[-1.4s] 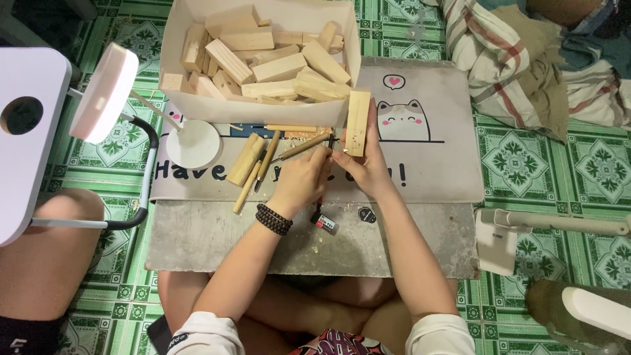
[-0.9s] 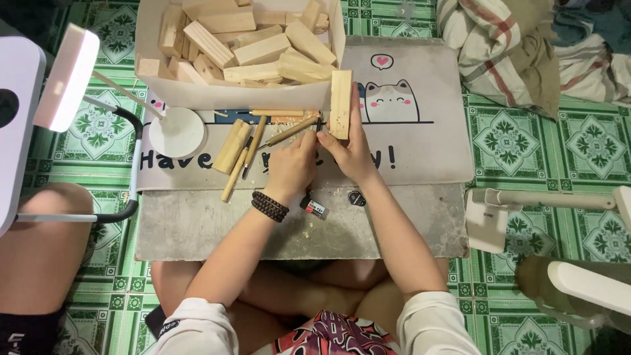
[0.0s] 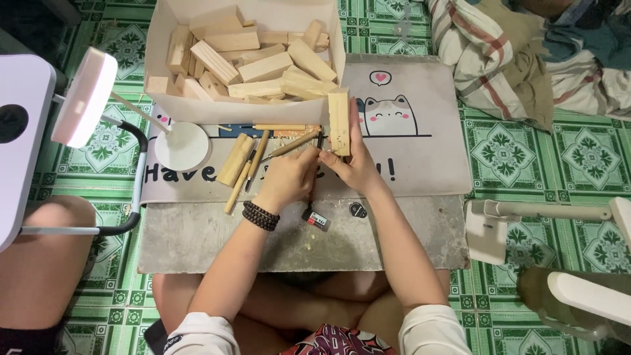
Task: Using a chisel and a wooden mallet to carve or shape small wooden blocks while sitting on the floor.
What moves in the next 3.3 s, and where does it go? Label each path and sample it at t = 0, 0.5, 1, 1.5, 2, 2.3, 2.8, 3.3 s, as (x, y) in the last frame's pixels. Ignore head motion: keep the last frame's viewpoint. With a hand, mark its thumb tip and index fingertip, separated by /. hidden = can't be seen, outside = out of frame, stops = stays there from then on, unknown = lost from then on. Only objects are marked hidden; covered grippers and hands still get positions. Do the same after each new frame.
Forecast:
small metal piece: hidden hidden hidden (322, 151) (318, 155) (308, 146) (325, 153) (328, 153)
left hand: (318, 159)/(316, 161) (317, 157)/(316, 162) (315, 161)/(317, 161) (317, 151)/(321, 162) (320, 159)/(323, 150) (311, 148)/(310, 142) (318, 158)/(319, 161) (320, 162)/(319, 160)
right hand: (316, 151)/(352, 99) (322, 145)/(356, 103) (319, 153)/(351, 103) (318, 163)/(351, 101) (324, 164)/(356, 110) (322, 149)/(359, 109) (322, 161)/(360, 101) (320, 155)/(357, 100)

